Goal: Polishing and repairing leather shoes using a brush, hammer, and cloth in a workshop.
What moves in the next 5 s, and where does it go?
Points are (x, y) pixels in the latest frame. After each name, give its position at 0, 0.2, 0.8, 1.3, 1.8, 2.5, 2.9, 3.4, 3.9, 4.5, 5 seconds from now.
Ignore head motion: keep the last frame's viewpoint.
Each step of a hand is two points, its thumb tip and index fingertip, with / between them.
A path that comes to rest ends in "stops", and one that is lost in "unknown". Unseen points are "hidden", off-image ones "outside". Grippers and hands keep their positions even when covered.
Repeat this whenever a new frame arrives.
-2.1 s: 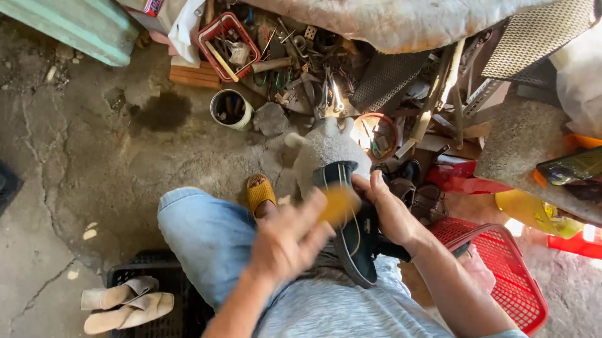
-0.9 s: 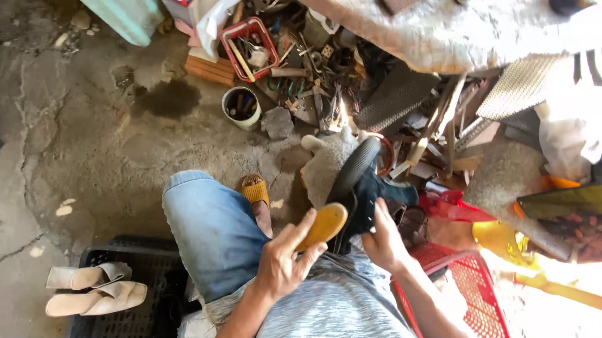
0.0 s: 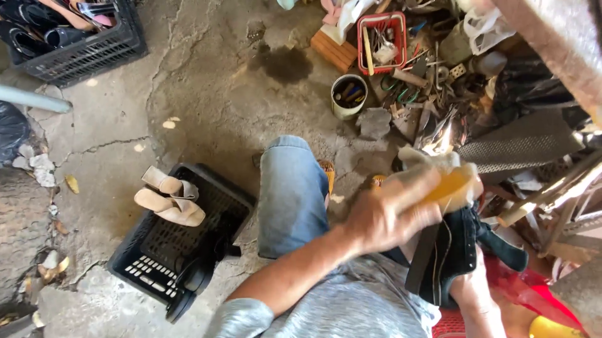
wooden shoe brush: (449, 189) (464, 208) (440, 188) (449, 205) (442, 210) (461, 244) (438, 195) (487, 267) (458, 171) (474, 185) (473, 165)
black suede sneaker: (450, 246) (458, 244) (443, 237) (425, 234) (425, 231) (424, 214) (431, 232) (467, 226) (438, 244) (447, 241) (452, 233)
left hand: (435, 208)/(438, 164) (437, 228)/(451, 191) (427, 209)/(436, 174) (432, 215)/(453, 185) (427, 222)/(446, 193) (438, 260)/(464, 225) (421, 209)/(435, 177) (457, 286)/(479, 247) (446, 194)/(452, 153) (461, 213)/(469, 168) (458, 189)/(461, 153)
right hand: (431, 273)/(430, 257) (437, 268)/(437, 253) (432, 273)/(433, 259) (421, 262)/(427, 250) (421, 259)/(427, 248) (420, 252)/(427, 244) (423, 250)/(430, 242) (455, 246)/(463, 239) (440, 251)/(449, 245) (443, 245)/(451, 241) (441, 259)/(447, 241)

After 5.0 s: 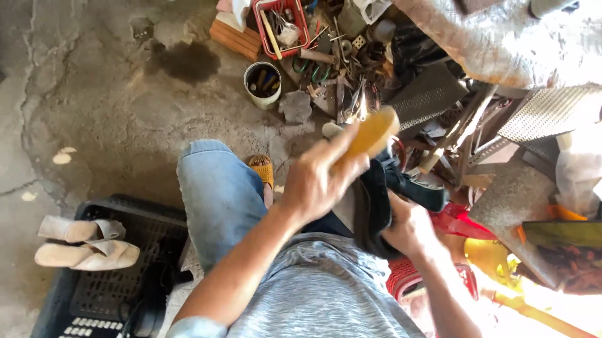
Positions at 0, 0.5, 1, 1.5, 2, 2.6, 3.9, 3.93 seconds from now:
wooden shoe brush: (371, 136) (343, 180) (385, 191) (373, 193) (343, 183) (377, 210) (357, 174) (361, 187)
black suede sneaker: (378, 197) (370, 179) (373, 173) (391, 213) (399, 206) (387, 207) (390, 199) (394, 206)
left hand: (364, 162)/(359, 127) (344, 200)/(336, 171) (372, 215)/(374, 182) (373, 214)/(376, 176) (335, 203)/(332, 167) (373, 237)/(367, 199) (355, 196)/(349, 162) (358, 206)/(351, 172)
right hand: (375, 223)/(376, 205) (431, 187)/(379, 180) (425, 164)/(362, 147) (355, 203)/(350, 192) (347, 229)/(342, 219) (431, 196)/(393, 167) (387, 227)/(378, 191) (381, 225)/(376, 196)

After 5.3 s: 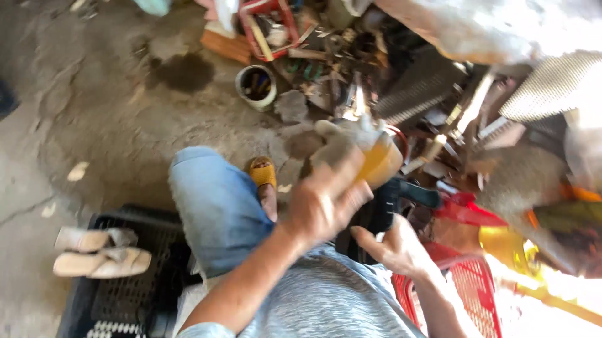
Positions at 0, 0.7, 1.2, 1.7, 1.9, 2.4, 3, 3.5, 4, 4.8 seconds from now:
wooden shoe brush: (376, 162) (243, 207) (108, 306) (167, 285) (147, 272) (183, 164) (219, 177) (332, 213) (326, 186) (191, 157)
black suede sneaker: (378, 207) (279, 168) (143, 274) (149, 246) (150, 246) (153, 245) stops
brown leather shoe: hidden hidden hidden hidden (402, 223) (399, 210) (441, 149) (363, 155) (352, 178) hidden
left hand: (362, 190)/(355, 154) (268, 254)/(202, 215) (136, 293)/(119, 296) (159, 268)/(160, 266) (158, 261)/(149, 262) (208, 181)/(175, 161) (231, 193)/(199, 172) (326, 234)/(317, 191) (318, 206)/(309, 169) (199, 161)/(206, 173)
right hand: (355, 229)/(360, 229) (269, 238)/(265, 188) (243, 229)/(229, 213) (417, 209)/(417, 200) (396, 246)/(398, 241) (395, 202)/(397, 213) (472, 179)/(468, 199) (352, 227)/(350, 193) (335, 242)/(344, 235) unknown

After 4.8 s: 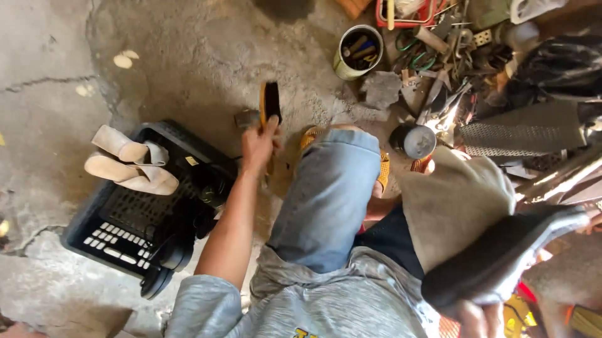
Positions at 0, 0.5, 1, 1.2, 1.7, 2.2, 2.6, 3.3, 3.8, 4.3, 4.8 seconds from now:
wooden shoe brush: (269, 108) (285, 136) stops
brown leather shoe: hidden hidden (487, 255) (469, 245) (465, 226) (459, 217) (462, 209) (460, 209) (439, 265) (449, 277) (436, 272)
gray rubber mallet: (247, 119) (248, 119) (248, 118) (251, 108) (229, 143) (310, 238) (451, 314) (473, 270) (455, 257) (479, 215) (472, 198)
left hand: (277, 117)/(276, 131) (259, 143)/(244, 141) (254, 142)/(251, 147) (253, 124)/(253, 128) (248, 170)/(238, 171) (301, 258)/(284, 248) (402, 315)/(416, 294) (420, 277)/(431, 266) (410, 272)/(405, 262) (442, 241)/(427, 247) (437, 231)/(421, 243)

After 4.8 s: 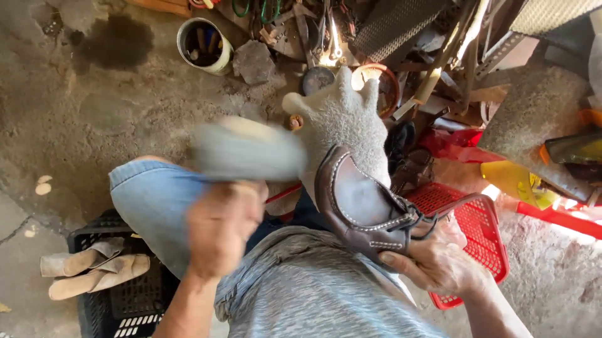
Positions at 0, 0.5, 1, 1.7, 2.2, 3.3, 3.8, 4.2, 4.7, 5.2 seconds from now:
brown leather shoe: (365, 207) (353, 219) (350, 221) (393, 208) (405, 223) (364, 207) (377, 202) (371, 188) (376, 191) (353, 198)
gray rubber mallet: (249, 155) (306, 155) (295, 169) (292, 176) (288, 190) (251, 201) (275, 208) (240, 229) (293, 222) (277, 210)
left hand: (253, 199)/(265, 213) (316, 197)/(301, 174) (308, 211)/(292, 172) (272, 196)/(284, 211) (267, 224)/(274, 229) (245, 233)/(251, 231) (264, 243)/(266, 221) (242, 257)/(246, 261) (279, 252)/(280, 223) (280, 239)/(283, 217)
right hand: (385, 261)/(380, 250) (367, 270)/(385, 265) (411, 215)/(376, 212) (416, 221)/(404, 190) (377, 245)/(365, 198) (328, 218)/(315, 188) (338, 211)/(312, 200) (348, 197)/(318, 193) (336, 220)/(331, 208) (341, 219)/(336, 207)

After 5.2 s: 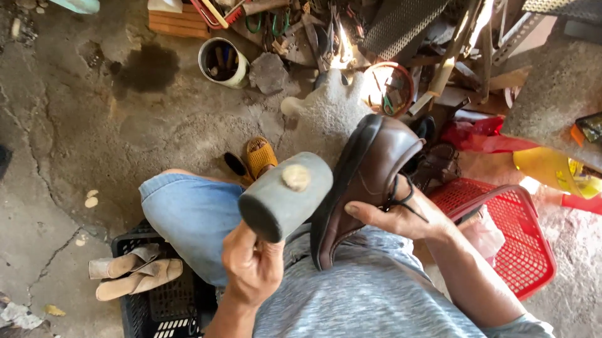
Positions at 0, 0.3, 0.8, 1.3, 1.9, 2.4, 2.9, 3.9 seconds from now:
brown leather shoe: (362, 186) (361, 190) (364, 188) (370, 191) (380, 197) (380, 182) (376, 153) (388, 154)
gray rubber mallet: (285, 197) (284, 216) (283, 201) (291, 177) (257, 144) (248, 136) (266, 144) (289, 184)
left hand: (289, 223)/(292, 204) (284, 230)/(286, 225) (289, 225)/(289, 214) (289, 203)/(299, 199) (272, 173)/(290, 195) (267, 164)/(286, 196) (270, 175)/(288, 198) (293, 220)/(299, 219)
right hand: (351, 206)/(346, 197) (352, 202)/(350, 193) (362, 177)/(374, 129) (360, 191)/(356, 166) (374, 187)/(375, 178) (366, 199)/(380, 191) (358, 201)/(369, 204) (350, 228)/(368, 227)

